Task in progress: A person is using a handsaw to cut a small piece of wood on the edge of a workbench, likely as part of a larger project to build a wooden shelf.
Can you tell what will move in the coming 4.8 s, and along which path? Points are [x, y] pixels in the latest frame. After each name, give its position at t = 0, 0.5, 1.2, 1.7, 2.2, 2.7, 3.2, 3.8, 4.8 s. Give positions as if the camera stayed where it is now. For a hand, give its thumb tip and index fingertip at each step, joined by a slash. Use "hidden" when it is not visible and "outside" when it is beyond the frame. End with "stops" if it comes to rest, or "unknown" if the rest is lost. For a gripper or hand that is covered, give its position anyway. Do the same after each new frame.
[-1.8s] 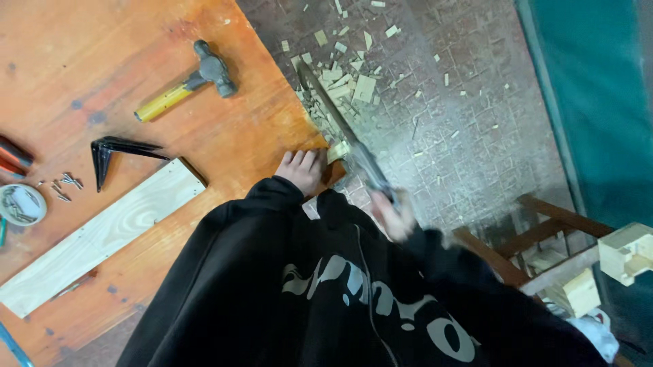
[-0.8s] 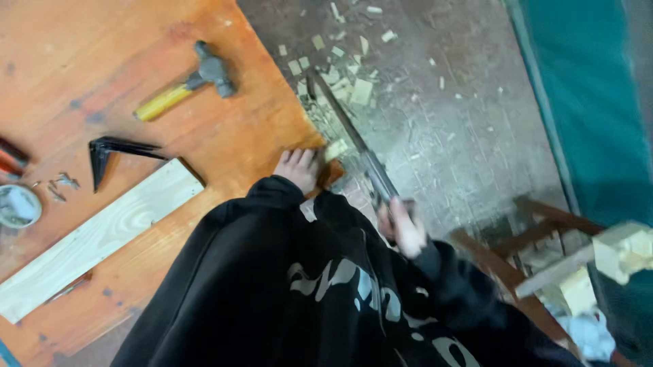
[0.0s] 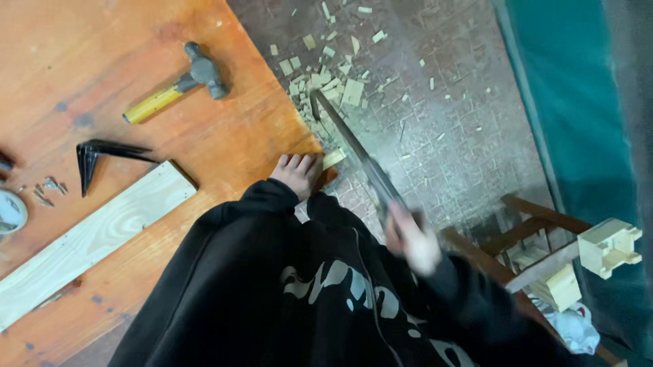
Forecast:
hacksaw with gray metal handle: [365, 160] [324, 113] [323, 120] [368, 169] [374, 181] [336, 125] [367, 167] [373, 173] [329, 109]
thin pale wood strip: [331, 159] [322, 146] [322, 151] [325, 149] [327, 154] [328, 156] [333, 161] [338, 169] [330, 143]
left hand: [319, 171]/[319, 164] [310, 162]/[309, 154] [311, 165]/[309, 156] [312, 165]/[314, 149] [314, 170]/[315, 155] [316, 168]/[316, 160] [319, 169]/[321, 163] [325, 173]/[325, 163] [319, 156]/[318, 145]
right hand: [394, 198]/[395, 245] [341, 144]/[353, 182] [348, 159]/[356, 187] [393, 222]/[399, 230] [402, 234]/[415, 246] [360, 165]/[367, 195] [387, 217]/[390, 244] [392, 205]/[394, 240] [352, 145]/[363, 179]

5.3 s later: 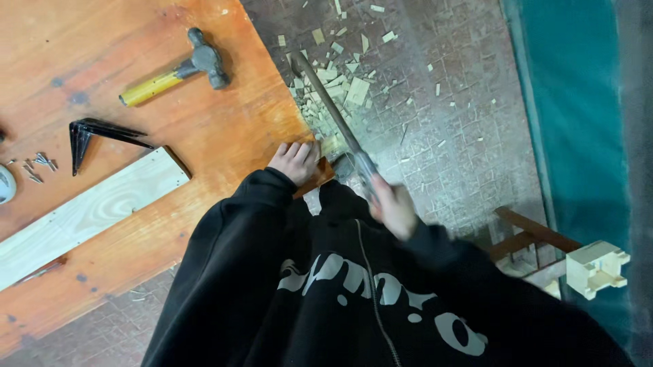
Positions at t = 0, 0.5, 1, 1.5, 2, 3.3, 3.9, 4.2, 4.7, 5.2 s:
hacksaw with gray metal handle: [351, 142] [374, 175] [359, 147] [350, 133] [371, 165] [328, 113] [332, 113] [372, 169] [328, 107] [335, 126]
right hand: [372, 177]/[377, 213] [397, 212]/[398, 243] [377, 183]/[379, 215] [368, 160]/[372, 199] [393, 192]/[399, 239] [341, 145]/[344, 181] [347, 145]/[352, 184] [388, 211]/[392, 241] [340, 138]/[347, 176] [350, 156]/[358, 193]

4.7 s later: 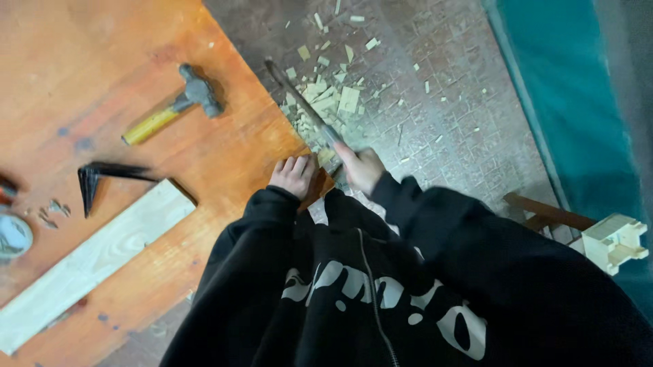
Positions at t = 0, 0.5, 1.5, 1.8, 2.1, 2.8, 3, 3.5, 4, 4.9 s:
hacksaw with gray metal handle: [317, 120] [327, 137] [333, 138] [367, 167] [320, 115] [323, 124] [374, 187] [325, 131] [327, 124] [348, 153]
right hand: [333, 148]/[346, 183] [345, 164]/[359, 199] [352, 169]/[362, 200] [388, 192]/[394, 229] [335, 141]/[348, 177] [339, 146]/[350, 179] [400, 212]/[408, 255] [338, 152]/[348, 189] [341, 150]/[349, 183] [371, 185]/[379, 223]

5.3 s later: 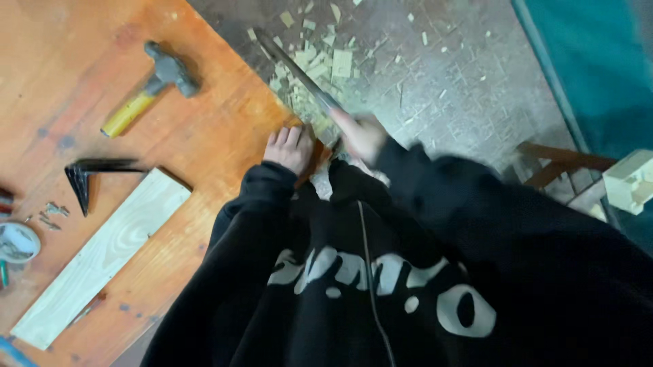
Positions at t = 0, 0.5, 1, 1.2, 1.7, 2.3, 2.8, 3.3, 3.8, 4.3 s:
hacksaw with gray metal handle: [315, 91] [356, 132] [383, 159] [331, 109] [376, 148] [392, 165] [337, 114] [308, 80] [359, 126] [367, 118]
right hand: [330, 113]/[349, 154] [380, 158]/[398, 203] [411, 184]/[429, 228] [349, 134]/[366, 172] [398, 176]/[412, 200] [418, 187]/[430, 234] [361, 142]/[374, 179] [323, 106]/[341, 143] [381, 155]/[400, 198] [389, 146]/[401, 188]

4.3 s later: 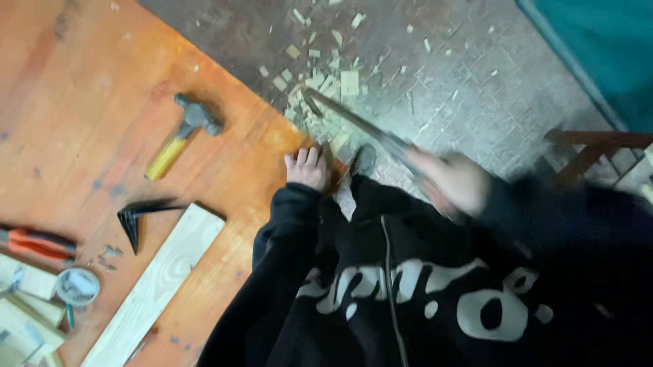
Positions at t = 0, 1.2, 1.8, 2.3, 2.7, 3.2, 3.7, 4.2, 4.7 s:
hacksaw with gray metal handle: [375, 134] [400, 153] [401, 184] [492, 137] [438, 129] [429, 131] [423, 132] [371, 136] [371, 136]
thin pale wood strip: [339, 142] [326, 136] [336, 152] [339, 148] [286, 214] [278, 218] [270, 225] [263, 233] [262, 232]
left hand: [328, 164]/[326, 153] [323, 155]/[316, 144] [329, 164]/[323, 150] [332, 163]/[330, 148] [325, 165]/[325, 159] [316, 161]/[310, 158] [324, 162]/[311, 152] stops
right hand: [400, 156]/[418, 194] [440, 189]/[456, 223] [444, 243]/[445, 244] [527, 228]/[528, 228] [475, 190]/[478, 204] [468, 184]/[474, 202] [459, 183]/[470, 202] [410, 170]/[426, 196] [408, 170]/[426, 196]

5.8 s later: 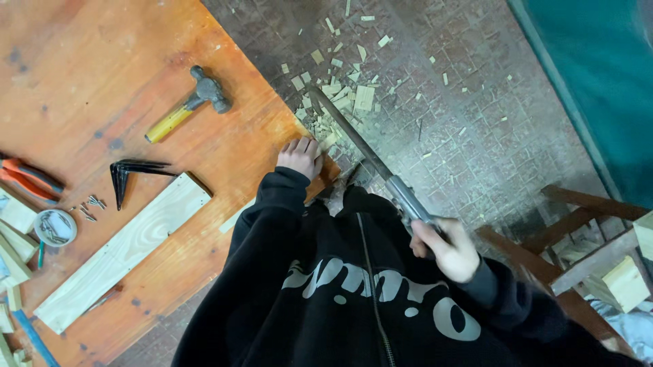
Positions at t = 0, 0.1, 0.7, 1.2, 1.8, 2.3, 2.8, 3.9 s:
hacksaw with gray metal handle: [385, 172] [367, 153] [380, 165] [369, 155] [332, 111] [322, 105] [393, 174] [318, 104]
right hand: [411, 215]/[418, 251] [389, 193]/[396, 229] [405, 205]/[419, 246] [397, 197]/[411, 241] [349, 151]/[362, 182] [342, 138]/[360, 174] [424, 227]/[439, 270] [332, 132]/[347, 163]

